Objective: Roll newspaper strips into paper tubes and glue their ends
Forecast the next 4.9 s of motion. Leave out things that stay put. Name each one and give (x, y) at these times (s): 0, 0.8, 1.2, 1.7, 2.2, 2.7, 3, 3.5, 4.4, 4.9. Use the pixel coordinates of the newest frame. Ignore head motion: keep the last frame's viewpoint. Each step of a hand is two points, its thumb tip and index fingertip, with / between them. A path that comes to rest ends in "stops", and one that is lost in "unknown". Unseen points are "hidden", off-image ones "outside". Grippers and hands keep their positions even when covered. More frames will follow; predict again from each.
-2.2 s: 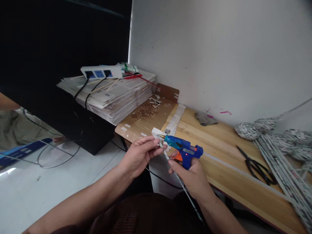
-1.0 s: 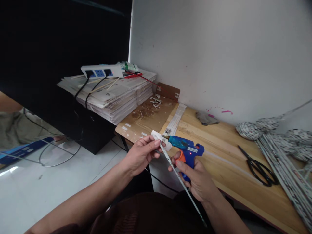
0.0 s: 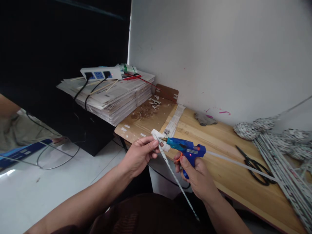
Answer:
blue hot glue gun: (188, 149) (187, 150) (188, 151) (186, 149) (184, 146) (179, 139) (166, 124) (155, 119) (153, 111) (153, 114)
rolled newspaper tube: (175, 174) (172, 173) (172, 172) (171, 173) (170, 173) (162, 168) (155, 163) (145, 156) (143, 148) (158, 147)
left hand: (160, 142)/(159, 143) (159, 141)/(158, 143) (158, 141)/(158, 143) (157, 141)/(156, 143) (156, 141)/(155, 143) (146, 135)/(146, 138) (140, 132)/(140, 134) (131, 128)/(130, 130) (136, 127)/(135, 128) (147, 127)/(146, 128)
right hand: (180, 155)/(175, 158) (177, 155)/(175, 158) (178, 156)/(176, 152) (178, 154)/(174, 158) (177, 151)/(172, 156) (173, 141)/(170, 147) (164, 122)/(159, 127) (150, 126)/(149, 122) (145, 112)/(148, 115) (152, 138)/(150, 144)

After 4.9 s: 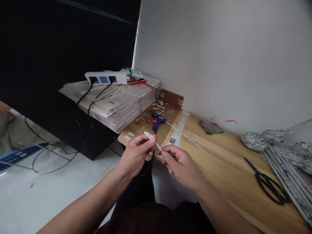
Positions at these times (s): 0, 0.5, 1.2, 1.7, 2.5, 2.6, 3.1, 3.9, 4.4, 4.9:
rolled newspaper tube: (168, 162) (209, 208) (223, 219) (222, 218) (227, 227) (229, 226) (222, 220) (223, 214) outside hidden
left hand: (157, 140)/(154, 140) (182, 162)/(179, 154) (197, 166)/(194, 164) (201, 170)/(197, 169) (206, 177)/(201, 174) (205, 175)/(201, 174) (202, 173)/(196, 175) (203, 178)/(194, 176) (198, 174)/(190, 163) (168, 161)/(167, 156)
right hand: (162, 152)/(159, 158) (191, 174)/(181, 185) (205, 185)/(193, 194) (206, 187)/(193, 197) (211, 194)/(197, 203) (213, 193)/(199, 204) (211, 196)/(196, 200) (231, 226)/(220, 231) outside outside

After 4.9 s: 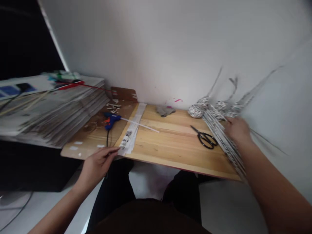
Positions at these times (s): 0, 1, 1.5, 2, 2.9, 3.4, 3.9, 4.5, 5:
newspaper strip with green print and pictures: (134, 127) (134, 127) (134, 127) (134, 127) (132, 126) (132, 129) (163, 163) (161, 155) (166, 149)
left hand: (117, 154)/(119, 150) (122, 156)/(123, 149) (116, 153)/(121, 150) (113, 151)/(121, 149) (117, 150)/(120, 150) (115, 155)/(119, 156) (151, 198)/(154, 204) (157, 116)/(157, 113) (161, 111)/(162, 112)
right hand: (226, 121)/(224, 120) (145, 150)/(141, 148) (121, 159)/(119, 160) (109, 181)/(110, 163) (155, 176)/(153, 171) (136, 169)/(126, 179) (170, 125)/(163, 127) (171, 113)/(167, 117) (169, 113)/(165, 119)

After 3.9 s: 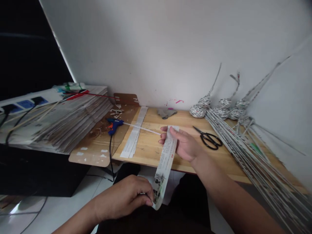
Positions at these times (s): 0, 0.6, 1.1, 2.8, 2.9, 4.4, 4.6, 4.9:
newspaper strip with green print and pictures: (165, 166) (166, 157) (171, 149) (164, 151) (163, 151) (169, 145) stops
left hand: (153, 202)/(156, 208) (158, 118)/(159, 115) (163, 113)/(165, 114) (169, 117)/(170, 119) (169, 117)/(170, 119) (166, 115)/(165, 115) (167, 114)/(166, 116) (166, 112)/(166, 117)
right hand: (170, 127)/(163, 129) (172, 115)/(168, 119) (171, 115)/(167, 120) (169, 111)/(169, 116) (170, 112)/(169, 117) (167, 118)/(169, 121) unknown

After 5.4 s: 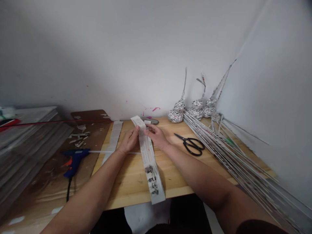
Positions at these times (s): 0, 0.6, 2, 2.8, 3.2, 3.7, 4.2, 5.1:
newspaper strip with green print and pictures: (149, 160) (151, 158) (153, 162) (153, 164) (149, 163) (150, 166) (142, 176) (143, 166)
newspaper strip with a black headline: (135, 138) (119, 149) (109, 157) (106, 161) (113, 144) stops
right hand: (144, 130)/(143, 127) (146, 132)/(145, 129) (144, 133)/(145, 132) (144, 133)/(144, 132) (139, 137)/(141, 140) (147, 126)/(142, 130) (146, 127)/(138, 136) (144, 133)/(142, 145)

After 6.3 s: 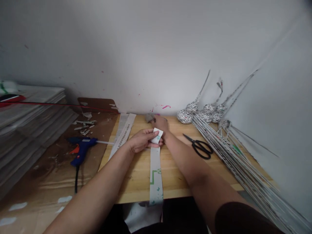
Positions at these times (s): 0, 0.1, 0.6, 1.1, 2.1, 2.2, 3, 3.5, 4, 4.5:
right hand: (152, 121)/(152, 119) (155, 120)/(153, 119) (160, 125)/(159, 133) (159, 128)/(156, 130) stops

